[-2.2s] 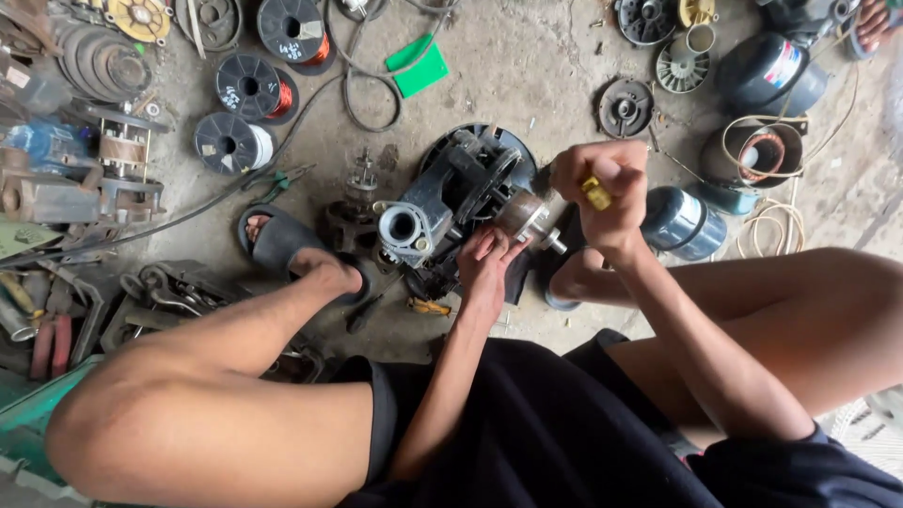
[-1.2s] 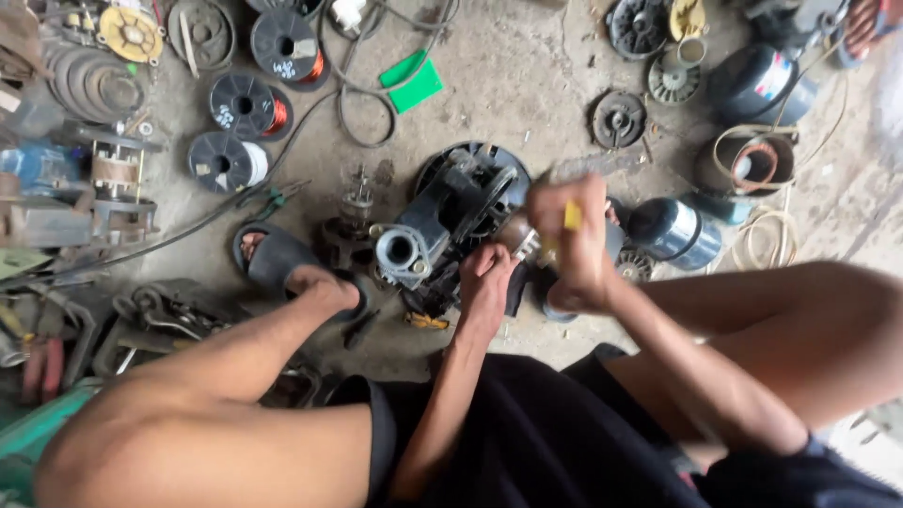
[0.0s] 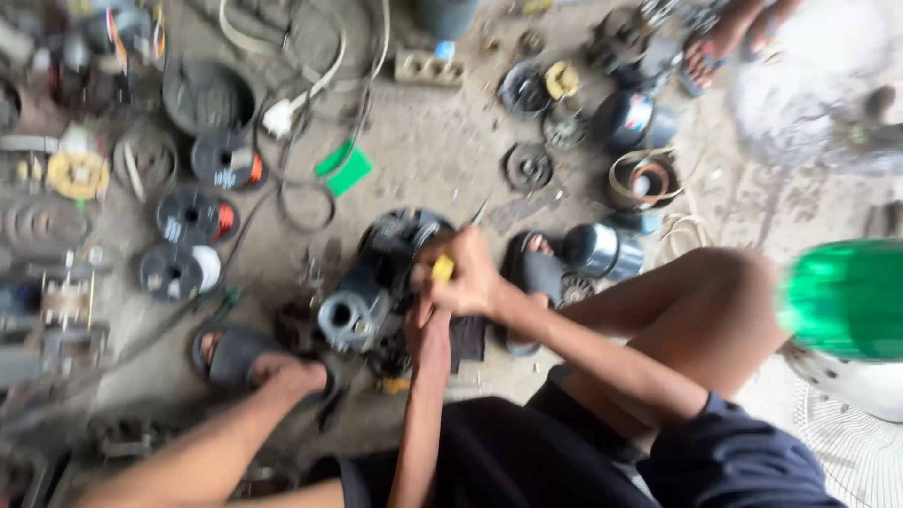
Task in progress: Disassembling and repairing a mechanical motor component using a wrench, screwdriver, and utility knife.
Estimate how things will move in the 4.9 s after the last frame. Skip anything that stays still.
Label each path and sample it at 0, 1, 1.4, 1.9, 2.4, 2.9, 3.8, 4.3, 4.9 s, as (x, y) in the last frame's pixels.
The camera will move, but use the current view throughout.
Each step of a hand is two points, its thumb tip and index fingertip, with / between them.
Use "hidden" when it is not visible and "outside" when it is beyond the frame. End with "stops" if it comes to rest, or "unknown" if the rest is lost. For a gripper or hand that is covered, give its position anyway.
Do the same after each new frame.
yellow-handled wire brush: (446, 262) (489, 270) (499, 267) (489, 267) (464, 253) (333, 275) (320, 262) (335, 259) (346, 257)
blue-capped plastic bottle of green liquid: (847, 299) (847, 299) (753, 402) (632, 146) (577, 174) (590, 153) (500, 190) stops
left hand: (451, 291)/(436, 290) (490, 288)/(482, 265) (503, 275)/(496, 264) (493, 277)/(485, 261) (463, 269)/(438, 258) (304, 316)/(287, 318) (286, 295)/(267, 300) (300, 299)/(293, 289) (308, 296)/(305, 283)
right hand: (421, 278)/(442, 284) (757, 198)/(755, 185) outside/(757, 367) (611, 224)/(662, 108) (558, 238)/(590, 145) (563, 215)/(590, 142) (488, 226)/(492, 165) (503, 216)/(514, 164) (506, 217)/(515, 166)

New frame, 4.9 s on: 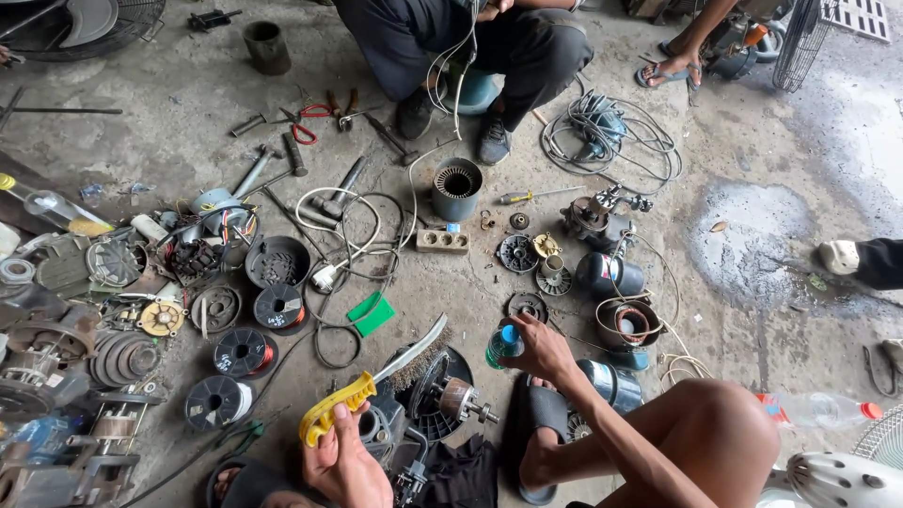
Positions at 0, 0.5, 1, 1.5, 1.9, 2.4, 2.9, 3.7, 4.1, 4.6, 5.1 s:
blue-capped plastic bottle of green liquid: (504, 346) (505, 345) (505, 350) (506, 360) (501, 360) (502, 375) (502, 319) (493, 349) (491, 342) (485, 359) (485, 363)
left hand: (341, 413)/(339, 404) (343, 412)/(342, 404) (342, 411)/(341, 401) (344, 412)/(342, 404) (344, 412)/(344, 403) (347, 408)/(347, 401) (339, 408)/(328, 415) (335, 406)/(319, 407) (333, 407)/(318, 406) (334, 417)/(329, 411) (334, 418)/(330, 415)
right hand: (504, 364)/(505, 322) (506, 363)/(506, 322) (508, 366)/(504, 328) (513, 373)/(509, 336) (508, 373)/(510, 331) (511, 385)/(510, 351) (509, 340)/(512, 295) (487, 364)/(470, 327) (491, 355)/(491, 324) (484, 372)/(488, 338) (491, 382)/(477, 337)

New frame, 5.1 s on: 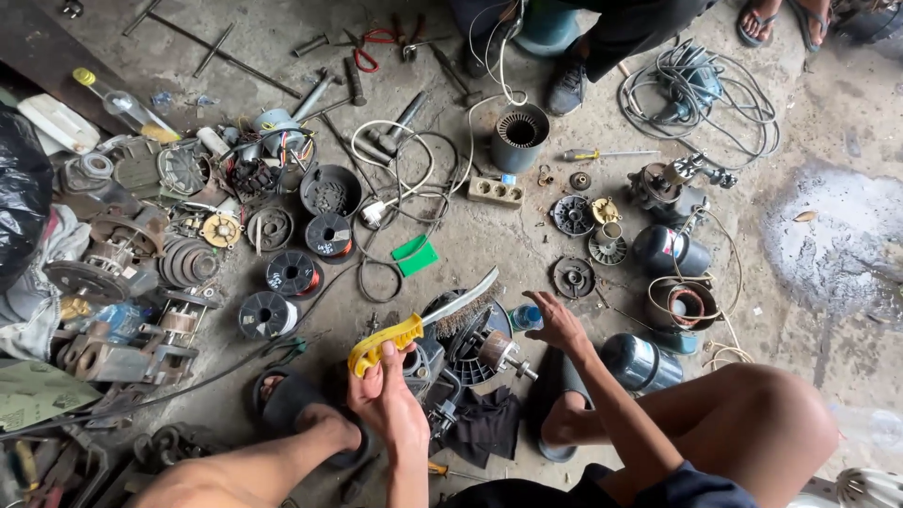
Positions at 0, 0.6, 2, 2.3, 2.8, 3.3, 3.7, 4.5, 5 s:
yellow-handled wire brush: (420, 323) (417, 324) (531, 323) (640, 257) (623, 299) (595, 303) (588, 353) (602, 321) (559, 323)
blue-capped plastic bottle of green liquid: (526, 317) (532, 326) hidden (544, 302) stops
metal motor rotor with shaft: (498, 351) (498, 351) (498, 351) (498, 351) (506, 360) (511, 356) stops
left hand: (389, 351)/(384, 347) (386, 354)/(379, 348) (539, 344)/(501, 298) (481, 375)/(493, 386) (480, 363)/(510, 376) (498, 355)/(514, 373) (499, 357)/(515, 369) (499, 356)/(505, 356) (500, 358)/(504, 365)
right hand: (530, 336)/(523, 292) (535, 341)/(539, 307) (561, 318)/(546, 288) (632, 281)/(634, 265) (615, 322)/(617, 280) (674, 301)/(591, 300) (634, 386)/(591, 321) (602, 333)/(597, 322) (566, 302)/(587, 318)

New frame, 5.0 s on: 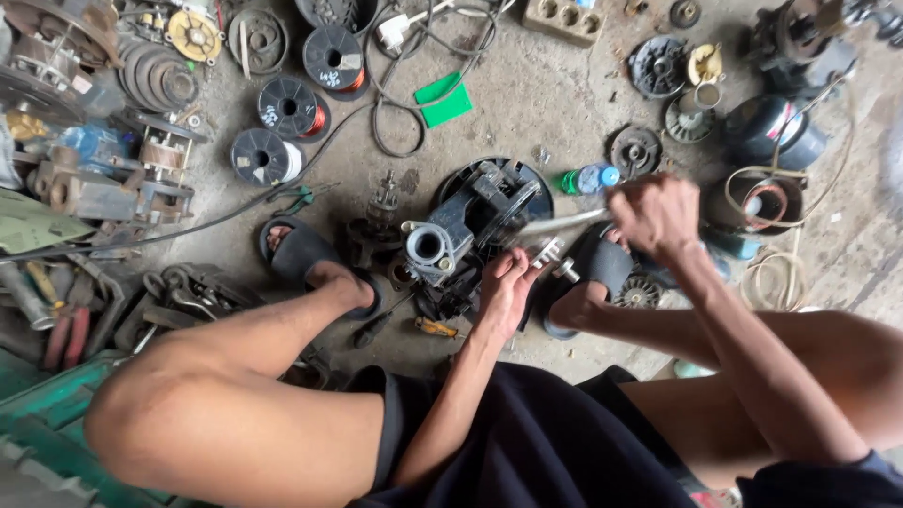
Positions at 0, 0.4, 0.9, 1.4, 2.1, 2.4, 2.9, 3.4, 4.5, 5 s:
yellow-handled wire brush: (600, 216) (601, 215) (596, 219) (597, 228) (605, 210) (585, 221) (592, 218) (598, 221) (600, 213) (627, 211)
left hand: (524, 250)/(526, 259) (520, 250)/(518, 263) (523, 252)/(518, 264) (523, 256)/(520, 267) (522, 255)/(516, 268) (519, 252)/(514, 268) (520, 252)/(515, 264) (521, 259)/(513, 270) (518, 251)/(515, 264) (520, 265)/(512, 276)
right hand: (616, 192)/(635, 215) (622, 192)/(630, 210) (607, 197)/(623, 219) (608, 206)/(623, 225) (618, 190)/(639, 215) (597, 201)/(612, 222) (600, 201)/(618, 221) (609, 202)/(626, 223) (608, 192)/(631, 218) (649, 198)/(670, 224)

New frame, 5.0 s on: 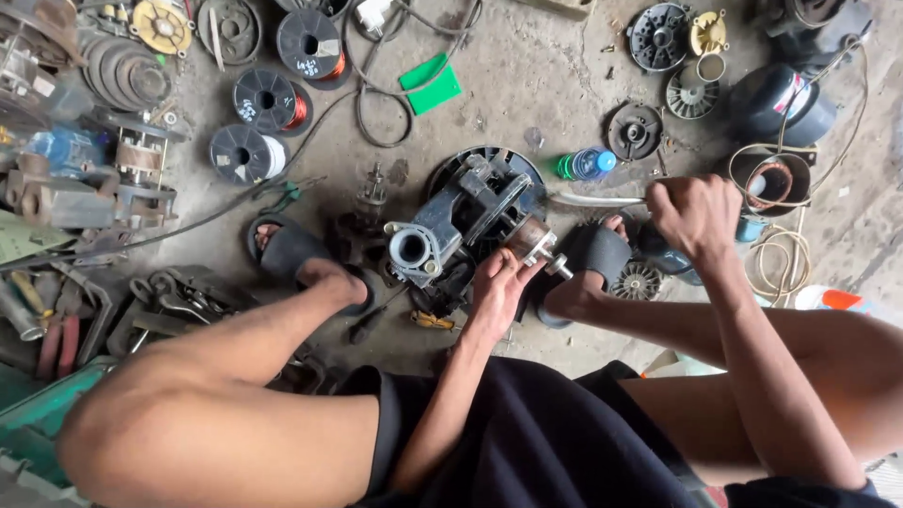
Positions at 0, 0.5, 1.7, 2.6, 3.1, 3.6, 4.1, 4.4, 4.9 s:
yellow-handled wire brush: (635, 202) (597, 203) (611, 187) (600, 193) (598, 196) (600, 195) (593, 208) (602, 194) (602, 211)
left hand: (519, 259)/(511, 271) (515, 245)/(524, 243) (520, 252)/(521, 257) (521, 238)/(520, 254) (519, 236)/(518, 255) (524, 241)/(523, 256) (523, 239)/(524, 251) (517, 238)/(518, 250) (515, 241)/(520, 248)
right hand: (659, 188)/(680, 217) (624, 196)/(648, 214) (625, 179)/(653, 191) (618, 183)/(616, 202) (608, 194)/(621, 194) (608, 190)/(627, 197) (592, 216)/(616, 208) (613, 182)/(629, 196) (609, 208)/(616, 219)

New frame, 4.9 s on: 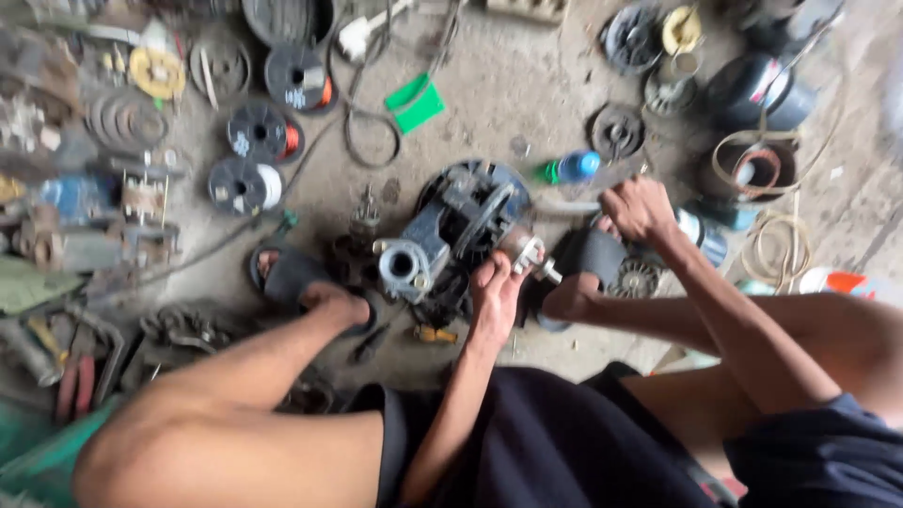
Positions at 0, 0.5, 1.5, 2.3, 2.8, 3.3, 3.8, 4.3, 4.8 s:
yellow-handled wire brush: (595, 207) (594, 231) (517, 290) (517, 290) (517, 290) (517, 290) (512, 292) (542, 252) (596, 279)
blue-capped plastic bottle of green liquid: (571, 169) (571, 169) (622, 126) (606, 212) (604, 222) (578, 200) stops
left hand: (510, 245)/(515, 252) (498, 247)/(509, 250) (507, 249)/(507, 238) (515, 243)/(516, 238) (514, 242)/(514, 235) (509, 241)/(514, 235) (516, 242)/(520, 237) (501, 252)/(540, 275) (499, 294)/(478, 266)
right hand: (608, 203)/(616, 214) (606, 223)/(615, 270) (584, 140)/(623, 97) (609, 220)/(577, 172) (603, 230)/(579, 181) (563, 206)/(585, 169) (497, 284)/(530, 247) (540, 263)/(552, 262) (613, 288)/(604, 272)

